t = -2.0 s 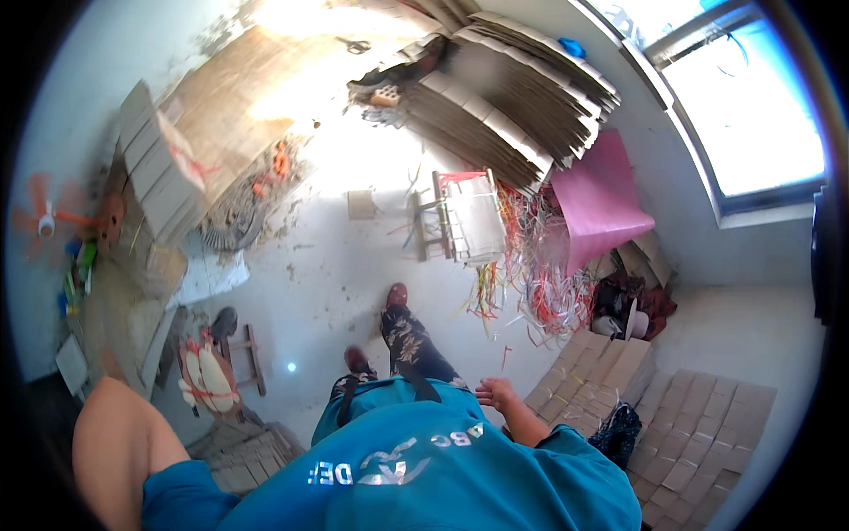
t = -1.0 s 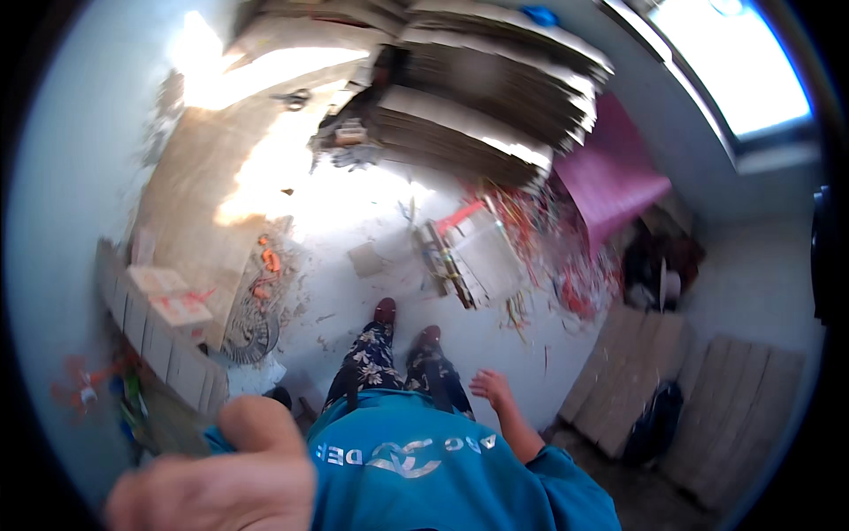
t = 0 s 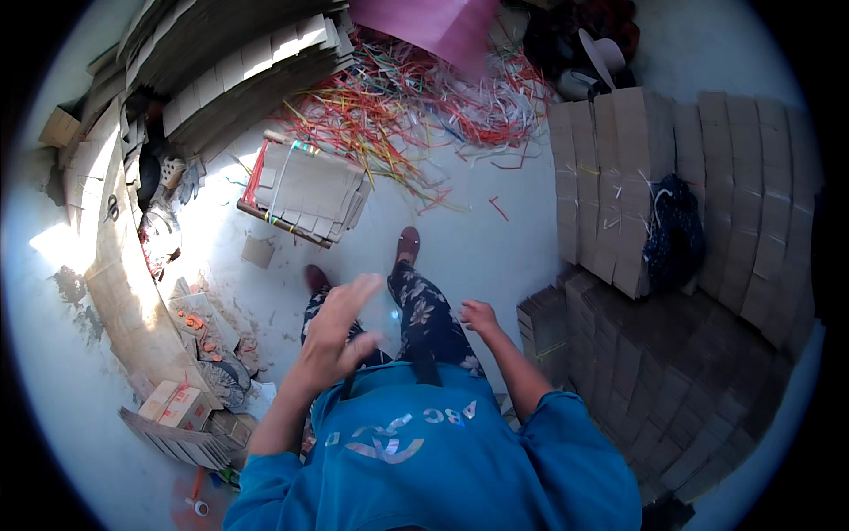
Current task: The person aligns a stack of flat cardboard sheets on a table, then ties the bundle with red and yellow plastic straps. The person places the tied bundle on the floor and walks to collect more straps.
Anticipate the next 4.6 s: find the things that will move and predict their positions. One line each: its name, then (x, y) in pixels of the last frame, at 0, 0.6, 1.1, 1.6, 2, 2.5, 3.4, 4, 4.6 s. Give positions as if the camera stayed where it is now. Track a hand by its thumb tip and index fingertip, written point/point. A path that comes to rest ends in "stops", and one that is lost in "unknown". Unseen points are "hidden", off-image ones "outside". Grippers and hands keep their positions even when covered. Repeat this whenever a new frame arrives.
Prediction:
red plastic strap: hidden hidden hidden hidden hidden (397, 133) (407, 151) (361, 214) (328, 296)
yellow plastic strap: hidden hidden hidden hidden hidden hidden (366, 122) (367, 146) (438, 175)
left hand: (379, 347)/(376, 302) (385, 311)/(375, 284) (412, 291)/(390, 274) (412, 277)/(397, 280) (413, 281)/(396, 279) (406, 271)/(392, 263) (453, 179)/(449, 172) (325, 207)/(333, 211) (238, 315)/(243, 309)
right hand: (459, 311)/(460, 304) (485, 255)/(485, 253) (452, 174)/(452, 172) (387, 134)/(383, 129) (363, 135)/(362, 130) (402, 136)/(401, 136) (452, 134)/(443, 142) (451, 197)/(421, 179) (467, 165)/(469, 166)

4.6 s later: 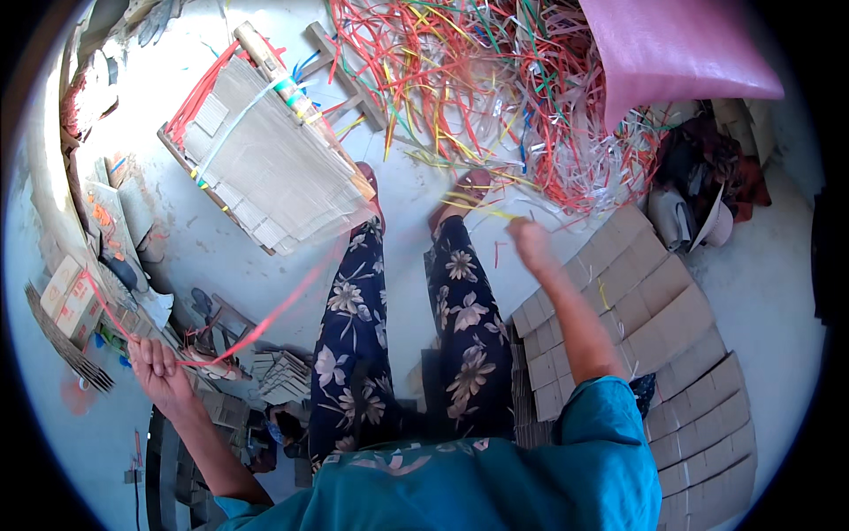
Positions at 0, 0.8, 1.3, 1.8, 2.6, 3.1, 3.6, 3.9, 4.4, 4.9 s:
red plastic strap: (245, 340) (298, 334) (363, 344) (366, 331) (356, 296) (347, 271) (410, 367) (387, 330) (434, 289) (439, 332)
yellow plastic strap: (467, 204) (457, 243) (459, 229) (454, 216) hidden hidden hidden hidden hidden hidden
red plastic strap: hidden hidden hidden hidden (545, 166) (643, 272) (502, 317) (514, 302) (516, 276) (472, 304)
left hand: (131, 345)/(136, 336) (218, 318)/(237, 309) (278, 317)/(306, 318) (278, 312)/(310, 318) (292, 250)/(297, 233) (289, 230)/(296, 215) (280, 354)/(312, 353) (341, 380)/(354, 375) (455, 342)/(457, 323) (385, 368)/(398, 370)
right hand: (509, 232)/(509, 233) (503, 287)/(502, 287) (518, 280)/(512, 277) (509, 130)/(503, 98) (547, 208)/(549, 211) (652, 356)/(650, 361) (541, 320)/(535, 316) (547, 311)/(545, 305) (492, 326)/(482, 318) (555, 128)/(551, 118)

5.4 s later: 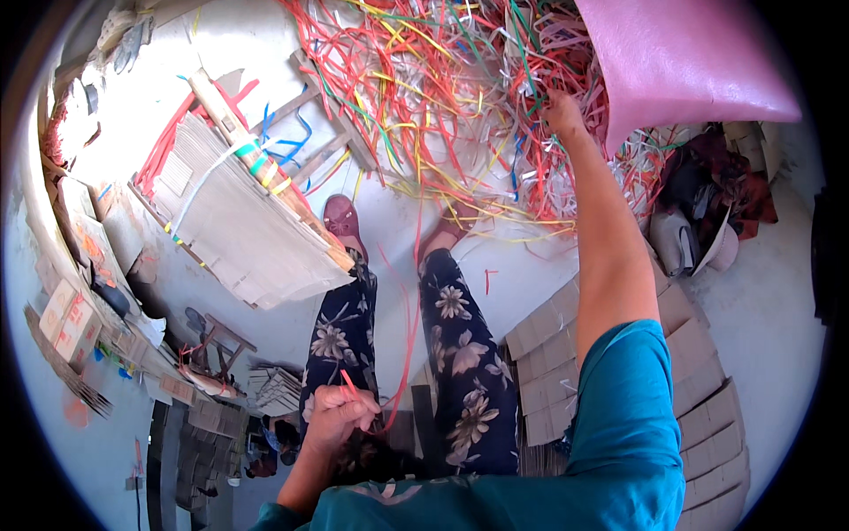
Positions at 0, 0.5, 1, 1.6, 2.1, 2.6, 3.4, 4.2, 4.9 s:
red plastic strap: (402, 365) (411, 387) (402, 383) (384, 463) outside outside outside outside (162, 529)
red plastic strap: (415, 325) (413, 337) (418, 340) (420, 425) outside outside outside outside outside
red plastic strap: hidden (554, 151) (428, 309) (365, 470) outside outside hidden hidden (133, 521)
left hand: (361, 406)/(374, 408) (362, 416)/(375, 417) (360, 414)/(372, 410) (332, 487)/(351, 477) outside outside unknown
right hand: (542, 110)/(543, 93) (542, 187)/(539, 172) (443, 378)/(427, 366) (416, 475)/(395, 471) outside unknown

